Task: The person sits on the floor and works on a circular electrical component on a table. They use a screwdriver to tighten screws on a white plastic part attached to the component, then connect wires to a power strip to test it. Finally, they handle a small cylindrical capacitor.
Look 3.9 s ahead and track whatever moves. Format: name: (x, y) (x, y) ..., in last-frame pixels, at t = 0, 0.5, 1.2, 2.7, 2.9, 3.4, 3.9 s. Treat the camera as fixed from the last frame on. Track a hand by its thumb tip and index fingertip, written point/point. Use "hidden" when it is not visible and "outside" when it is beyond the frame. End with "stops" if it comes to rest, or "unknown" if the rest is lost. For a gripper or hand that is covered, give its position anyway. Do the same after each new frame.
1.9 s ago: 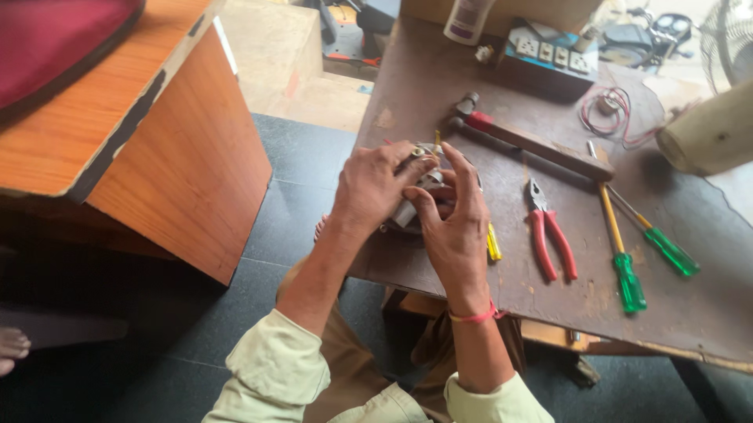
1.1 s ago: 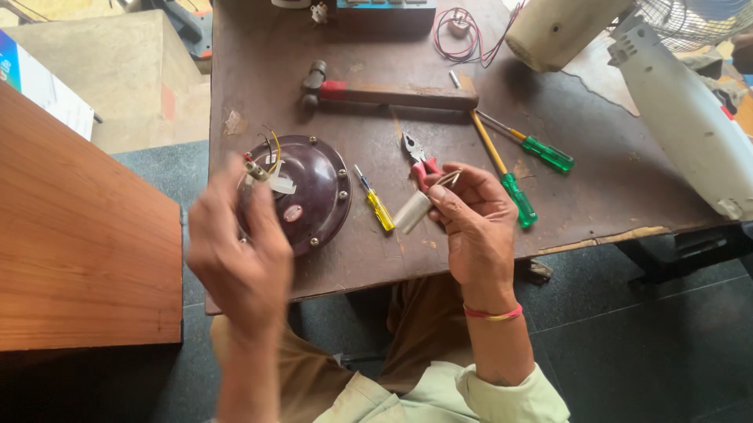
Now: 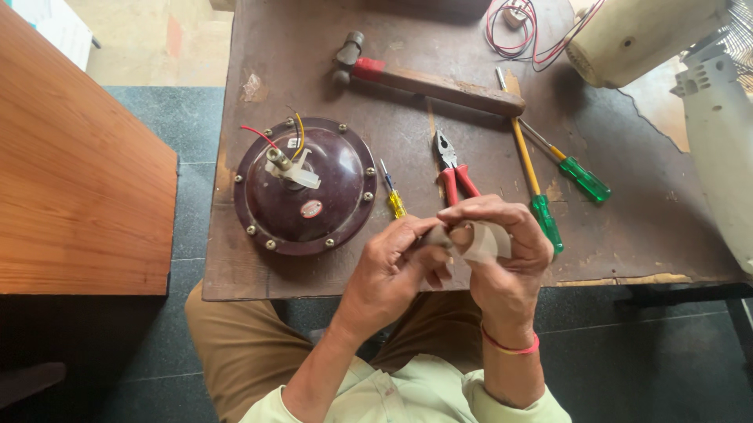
small white cylindrical capacitor with wire leads: (437, 240) (451, 238) (434, 279) (463, 276) (468, 292) (459, 282) (456, 313)
left hand: (442, 252)/(447, 224) (458, 254)/(433, 221) (437, 261)/(439, 251) (467, 279)/(471, 260) (462, 264)/(464, 253) (462, 248)/(468, 237) (450, 247)/(454, 251)
right hand: (468, 230)/(475, 216) (506, 227)/(511, 206) (448, 261)/(443, 248) (483, 269)/(491, 262) (471, 256)/(476, 251) (491, 244)/(498, 247) (476, 274)/(481, 268)

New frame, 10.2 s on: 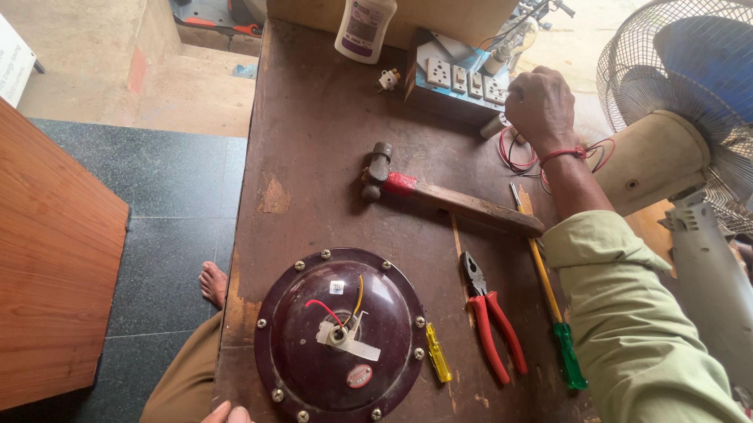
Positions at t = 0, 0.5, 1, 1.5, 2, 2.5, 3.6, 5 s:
right hand: (519, 91)/(513, 93) (508, 90)/(505, 93) (503, 96)/(490, 85) (510, 101)/(478, 88) (506, 90)/(501, 82) (509, 93)/(498, 92) (509, 100)/(500, 94) (502, 93)/(497, 92)

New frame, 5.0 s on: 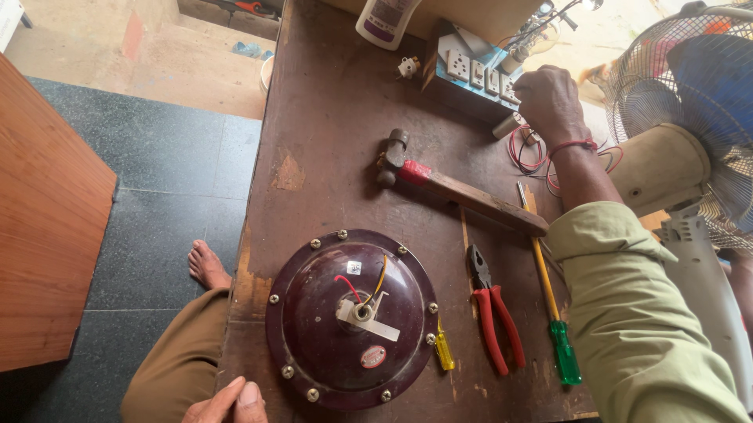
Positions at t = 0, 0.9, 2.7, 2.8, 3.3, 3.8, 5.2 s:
small white cylindrical capacitor with wire leads: (507, 126) (508, 125) hidden hidden (512, 130) (510, 135) (587, 167)
right hand: (521, 89)/(516, 88) (524, 89)/(518, 89) (523, 96)/(520, 95) (531, 97)/(527, 97) (529, 98)/(521, 92) (524, 99)/(520, 100) (625, 149)/(629, 147)

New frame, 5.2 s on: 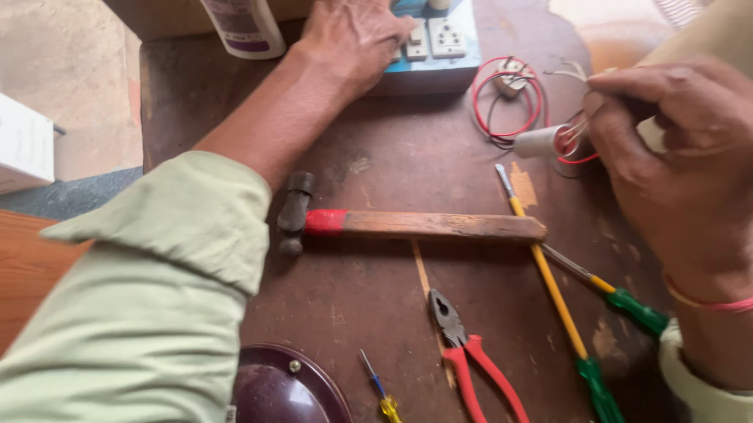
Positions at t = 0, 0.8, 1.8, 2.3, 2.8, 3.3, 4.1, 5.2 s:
small white cylindrical capacitor with wire leads: (545, 143) outside outside outside outside outside outside hidden
left hand: (385, 32)/(393, 29) outside outside outside outside outside outside outside
right hand: (600, 98)/(603, 94) outside outside outside outside outside outside outside

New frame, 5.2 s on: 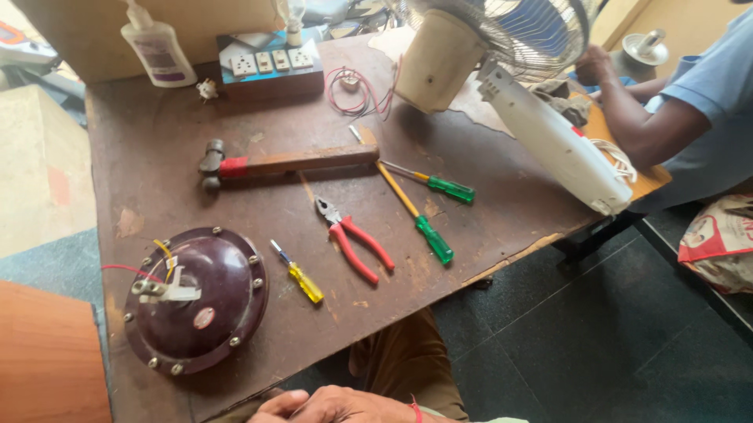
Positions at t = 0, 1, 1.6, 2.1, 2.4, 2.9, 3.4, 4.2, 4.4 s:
small white cylindrical capacitor with wire leads: hidden hidden hidden hidden hidden outside outside (214, 323) (213, 327)
left hand: (288, 400)/(297, 388) outside/(324, 418) outside outside outside outside outside (217, 353)/(176, 342) (216, 359)/(175, 341)
right hand: outside outside outside outside outside outside outside (240, 299)/(243, 283) (239, 294)/(238, 279)

